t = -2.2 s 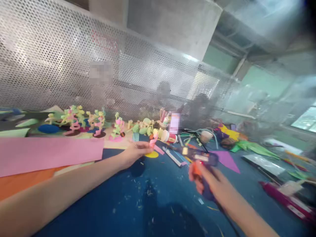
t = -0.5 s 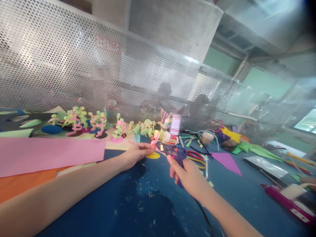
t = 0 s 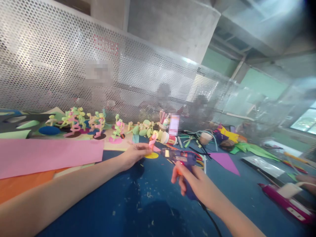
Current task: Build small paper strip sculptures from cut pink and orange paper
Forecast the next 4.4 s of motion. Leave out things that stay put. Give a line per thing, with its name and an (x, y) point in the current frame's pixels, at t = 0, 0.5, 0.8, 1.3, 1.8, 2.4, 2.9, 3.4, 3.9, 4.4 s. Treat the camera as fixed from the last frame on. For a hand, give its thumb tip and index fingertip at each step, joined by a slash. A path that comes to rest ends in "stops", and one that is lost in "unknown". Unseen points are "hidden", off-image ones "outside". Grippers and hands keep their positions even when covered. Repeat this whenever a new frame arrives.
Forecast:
dark blue hot glue gun: (186, 160) (239, 189) (226, 193) (217, 187) stops
pink paper strip sculpture with yellow round base: (152, 147) (152, 148) (153, 150) (155, 151) (154, 150) (154, 152) (154, 150) (153, 160) (157, 161) (158, 162)
slim silver craft knife: (205, 165) (205, 165) (205, 165) (208, 171) (179, 143) stops
left hand: (153, 152)/(154, 150) (154, 152)/(154, 152) (155, 155)/(155, 149) (154, 155)/(155, 150) (154, 154)/(153, 150) (155, 155)/(154, 151) (154, 153)/(154, 152) (154, 161)/(156, 153) (156, 164)/(158, 155) (155, 157)/(155, 149)
right hand: (177, 162)/(176, 182) (227, 188)/(232, 192) (227, 198)/(230, 188) (201, 162)/(209, 169) unknown

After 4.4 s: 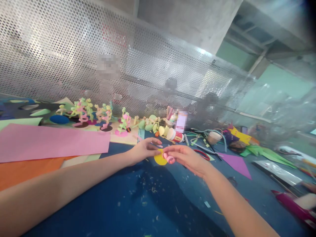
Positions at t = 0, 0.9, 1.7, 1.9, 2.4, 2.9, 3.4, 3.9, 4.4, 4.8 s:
pink paper strip sculpture with yellow round base: (164, 157) (163, 148) (162, 149) (162, 148) (163, 153) (156, 152) (160, 152) (165, 147) stops
left hand: (162, 152)/(161, 144) (161, 151)/(162, 149) (161, 153)/(162, 151) (162, 153)/(162, 151) (161, 151)/(162, 149) (160, 150)/(161, 144) (156, 138)/(160, 144) (162, 149)/(165, 147) (162, 150)/(165, 150) (161, 148)/(162, 149)
right hand: (168, 153)/(163, 153) (164, 151)/(162, 151) (162, 152)/(163, 153) (163, 152)/(163, 153) (163, 152)/(162, 151) (169, 148)/(167, 144) (164, 152)/(165, 150) (166, 151)/(166, 151) (166, 152)/(166, 152) (165, 151)/(162, 149)

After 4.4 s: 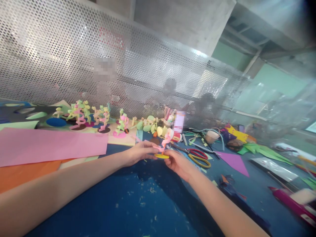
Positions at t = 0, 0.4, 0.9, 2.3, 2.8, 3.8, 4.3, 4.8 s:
pink paper strip sculpture with yellow round base: (163, 149) (162, 147) (164, 146) (161, 148) (159, 157) (150, 155) (150, 158) (151, 158)
left hand: (159, 150)/(163, 150) (158, 148)/(160, 149) (157, 145)/(153, 143) (158, 153)/(156, 150) (152, 155)/(155, 154) (145, 161)/(150, 162) (149, 167)/(149, 165) (148, 165)/(148, 166)
right hand: (164, 152)/(163, 152) (163, 151)/(159, 149) (162, 150)/(161, 149) (166, 149)/(163, 144) (161, 156)/(159, 153) (151, 168)/(150, 165) (155, 161)/(152, 156) (154, 160)/(152, 160)

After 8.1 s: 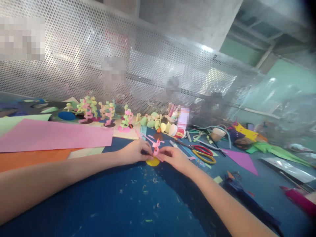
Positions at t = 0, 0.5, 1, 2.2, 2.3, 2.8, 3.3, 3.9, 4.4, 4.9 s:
pink paper strip sculpture with yellow round base: (155, 152) (156, 154) (154, 154) (154, 155) (155, 155) (155, 156) (155, 155) (156, 156) (155, 155) (151, 135)
left hand: (153, 160)/(153, 159) (154, 160)/(154, 160) (151, 161)/(154, 161) (152, 163)/(151, 162) (150, 163)/(151, 162) (153, 162)/(155, 161) (153, 163)/(152, 159) (155, 161)/(156, 157) (154, 160)/(156, 159) (153, 139)/(149, 140)
right hand: (157, 156)/(156, 157) (159, 156)/(157, 157) (154, 159)/(153, 155) (155, 162)/(152, 154) (156, 161)/(153, 154) (162, 155)/(156, 152) (168, 148)/(166, 149) (195, 152)/(196, 149) (202, 152)/(204, 150) (196, 140)/(192, 159)

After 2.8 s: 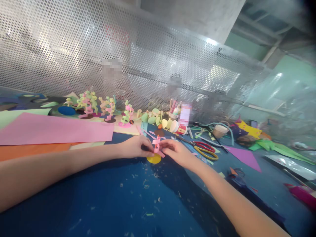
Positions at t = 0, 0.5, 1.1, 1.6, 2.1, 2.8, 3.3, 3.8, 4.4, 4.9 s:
pink paper strip sculpture with yellow round base: (156, 150) (156, 149) (157, 150) (156, 149) (152, 129) (150, 139) (151, 147) (151, 150) (151, 151) (148, 134)
scissors with red and yellow handles: (201, 149) (201, 149) (198, 145) (206, 148) (208, 147) (199, 179) (194, 182) (193, 183) (194, 186) (212, 149)
left hand: (154, 156)/(156, 155) (154, 157)/(152, 154) (156, 156)/(157, 151) (155, 154)/(157, 153) (154, 132)/(150, 134) (148, 140)/(153, 140) (147, 147)/(152, 144) (148, 150)/(153, 149) (147, 152)/(151, 151) (149, 138)/(150, 137)
right hand: (164, 150)/(157, 147) (169, 142)/(167, 143) (197, 148)/(198, 145) (204, 148)/(206, 146) (199, 134)/(194, 153) (183, 182)/(199, 189) (179, 191)/(197, 194) (178, 194)/(200, 196) (179, 199)/(200, 199) (199, 148)/(211, 155)

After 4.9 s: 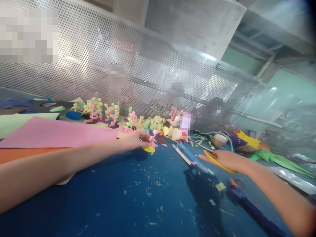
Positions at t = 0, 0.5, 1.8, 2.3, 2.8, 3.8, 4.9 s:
pink paper strip sculpture with yellow round base: (151, 142) (151, 149) (152, 150) (152, 150) (152, 150) (152, 150) (154, 138)
scissors with red and yellow handles: (213, 159) (204, 163) (207, 163) stops
large pink paper sheet: (63, 134) (63, 134) (63, 134) (63, 134) (63, 134) (63, 134) (51, 131)
left hand: (153, 146)/(153, 144) (153, 154)/(151, 151) (151, 156)/(150, 153) (152, 156)/(151, 152) (147, 156)/(153, 154) (133, 128)/(137, 128) (96, 148)/(100, 141)
right hand: (201, 157)/(213, 165) (193, 154)/(198, 158) (153, 155)/(153, 154) (153, 153)/(154, 151) (164, 150)/(159, 149) (174, 142)/(172, 144) (153, 137)/(155, 137)

